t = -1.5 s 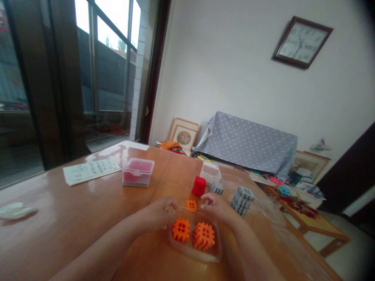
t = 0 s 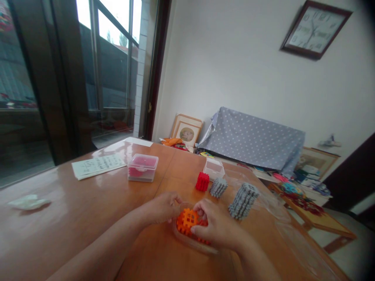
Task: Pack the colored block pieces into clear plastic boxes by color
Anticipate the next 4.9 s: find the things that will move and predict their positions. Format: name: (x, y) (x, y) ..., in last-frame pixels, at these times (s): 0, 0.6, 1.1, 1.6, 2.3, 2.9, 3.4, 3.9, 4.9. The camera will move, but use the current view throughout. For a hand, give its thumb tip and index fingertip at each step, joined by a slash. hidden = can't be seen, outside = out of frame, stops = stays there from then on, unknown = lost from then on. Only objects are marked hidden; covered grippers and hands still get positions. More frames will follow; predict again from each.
clear plastic tub: (192, 233) (196, 229) stops
clear plastic lid: (296, 244) (296, 244) (296, 244) (296, 244) (293, 243) (262, 247) (258, 241) (253, 235) (235, 199)
left hand: (189, 209)/(183, 207) (186, 212)/(184, 206) (190, 210)/(184, 210) (241, 239)/(240, 242) outside/(315, 279) outside outside outside (179, 190)/(180, 195)
right hand: (196, 230)/(197, 216) (208, 222)/(207, 213) (234, 226)/(232, 230) (260, 239)/(254, 238) (319, 267)/(313, 256) (314, 278)/(301, 264) unknown

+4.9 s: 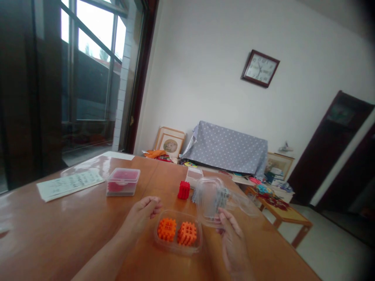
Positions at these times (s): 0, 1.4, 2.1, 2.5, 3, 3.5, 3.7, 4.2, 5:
clear plastic lid: (212, 203) (187, 215) (179, 219) (178, 226) stops
left hand: (160, 199)/(161, 204) (166, 207)/(167, 206) (162, 208)/(165, 207) (165, 215)/(171, 213) (165, 209)/(169, 209) (167, 211)/(170, 205) (168, 212)/(170, 205) (169, 212)/(172, 209) (168, 213)/(170, 211)
right hand: (223, 216)/(219, 210) (208, 215)/(208, 206) (199, 235)/(192, 227) (196, 246)/(189, 231) (207, 233)/(204, 225) (203, 233)/(201, 228) (204, 229)/(204, 221) (199, 223)/(195, 218) (197, 223)/(194, 220)

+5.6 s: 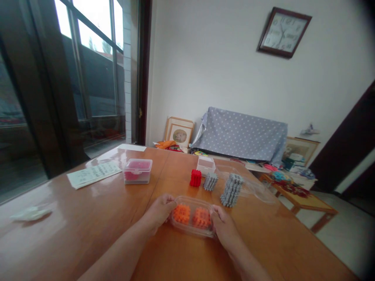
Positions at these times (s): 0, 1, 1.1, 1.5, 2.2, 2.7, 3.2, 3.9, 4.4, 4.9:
clear plastic tub: (193, 220) (189, 209) (189, 209) (182, 204) (172, 184) (173, 175) (173, 173) (170, 171) stops
clear plastic lid: (193, 213) (189, 203) (188, 203) (182, 198) (173, 179) (173, 171) (174, 169) (170, 167) stops
orange waffle block piece: (182, 212) (180, 201) (180, 201) (174, 196) (164, 181) (166, 173) (166, 171) (162, 168) stops
stack of orange waffle blocks: (182, 215) (179, 204) (179, 204) (173, 199) (164, 184) (166, 175) (166, 173) (162, 170) stops
left hand: (180, 200)/(175, 205) (176, 201)/(171, 205) (176, 202)/(171, 205) (169, 196)/(164, 201) (161, 183)/(159, 190) (164, 174)/(161, 174) (164, 176)/(162, 176) (168, 176)/(169, 175) (165, 175)/(165, 174) (169, 177)/(168, 171)
right hand: (211, 208)/(206, 208) (208, 198)/(204, 198) (207, 197)/(204, 197) (199, 192)/(196, 195) (203, 196)/(195, 198) (198, 197)/(191, 201) (194, 199)/(190, 201) (192, 201)/(188, 203) stops

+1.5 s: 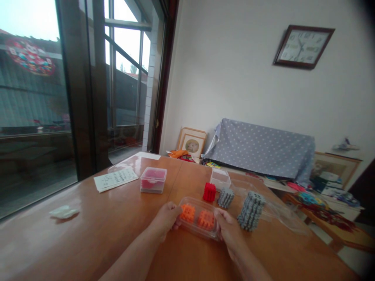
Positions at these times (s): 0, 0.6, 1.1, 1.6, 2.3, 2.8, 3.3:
clear plastic tub: (197, 220) (188, 197) (187, 186) (188, 185) (185, 182) stops
clear plastic lid: (198, 214) (188, 191) (187, 182) (188, 180) (185, 178) stops
orange waffle block piece: (188, 210) (178, 192) (179, 183) (180, 182) (176, 178) stops
stack of orange waffle blocks: (187, 213) (178, 195) (179, 185) (180, 184) (176, 181) stops
left hand: (183, 209)/(178, 214) (175, 194)/(173, 201) (178, 184)/(174, 184) (178, 186)/(175, 187) (182, 187)/(182, 186) (179, 186)/(179, 184) (183, 188)/(182, 181)
right hand: (215, 208)/(211, 211) (219, 213)/(210, 214) (214, 213)/(206, 218) (210, 215)/(204, 217) (208, 218)/(202, 219) stops

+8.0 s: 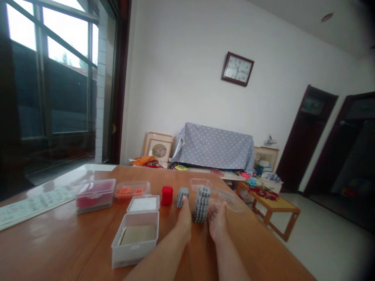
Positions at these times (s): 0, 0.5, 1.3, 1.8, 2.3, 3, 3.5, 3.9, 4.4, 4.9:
clear hinged plastic box: (137, 237) (137, 237) (137, 237) (137, 237) (137, 237) (137, 237) (137, 237) (136, 240) (139, 241) (139, 247)
tall stack of gray waffle blocks: (202, 205) (202, 204) (194, 213) (183, 218) (181, 217) (178, 219) (176, 214) stops
right hand: (226, 204)/(211, 203) (202, 198)/(200, 196) (195, 205)/(192, 204) (193, 209)/(178, 210) (190, 209)/(176, 212) (195, 212)/(181, 212) (204, 215)/(197, 213) (158, 237)/(153, 230) (147, 248)/(147, 250) (153, 247)/(153, 255)

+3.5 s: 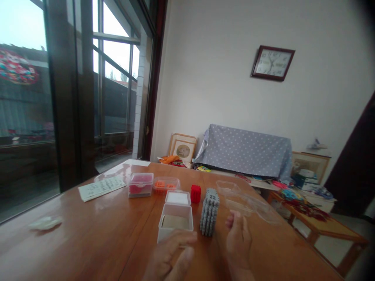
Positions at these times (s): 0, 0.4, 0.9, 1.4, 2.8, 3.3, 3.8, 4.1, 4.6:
clear hinged plastic box: (176, 221) (176, 225) (176, 227) (177, 232) (177, 231) (176, 235) stops
gray waffle block piece: hidden hidden hidden hidden (213, 197) (176, 218) (169, 223) stops
right hand: (238, 215)/(229, 213) (197, 225)/(191, 220) (186, 233)/(185, 235) (191, 234)/(190, 240) (215, 199)/(216, 192) (179, 224)/(179, 211) (170, 234)/(169, 223) (171, 234)/(170, 221) (176, 230)/(174, 228)

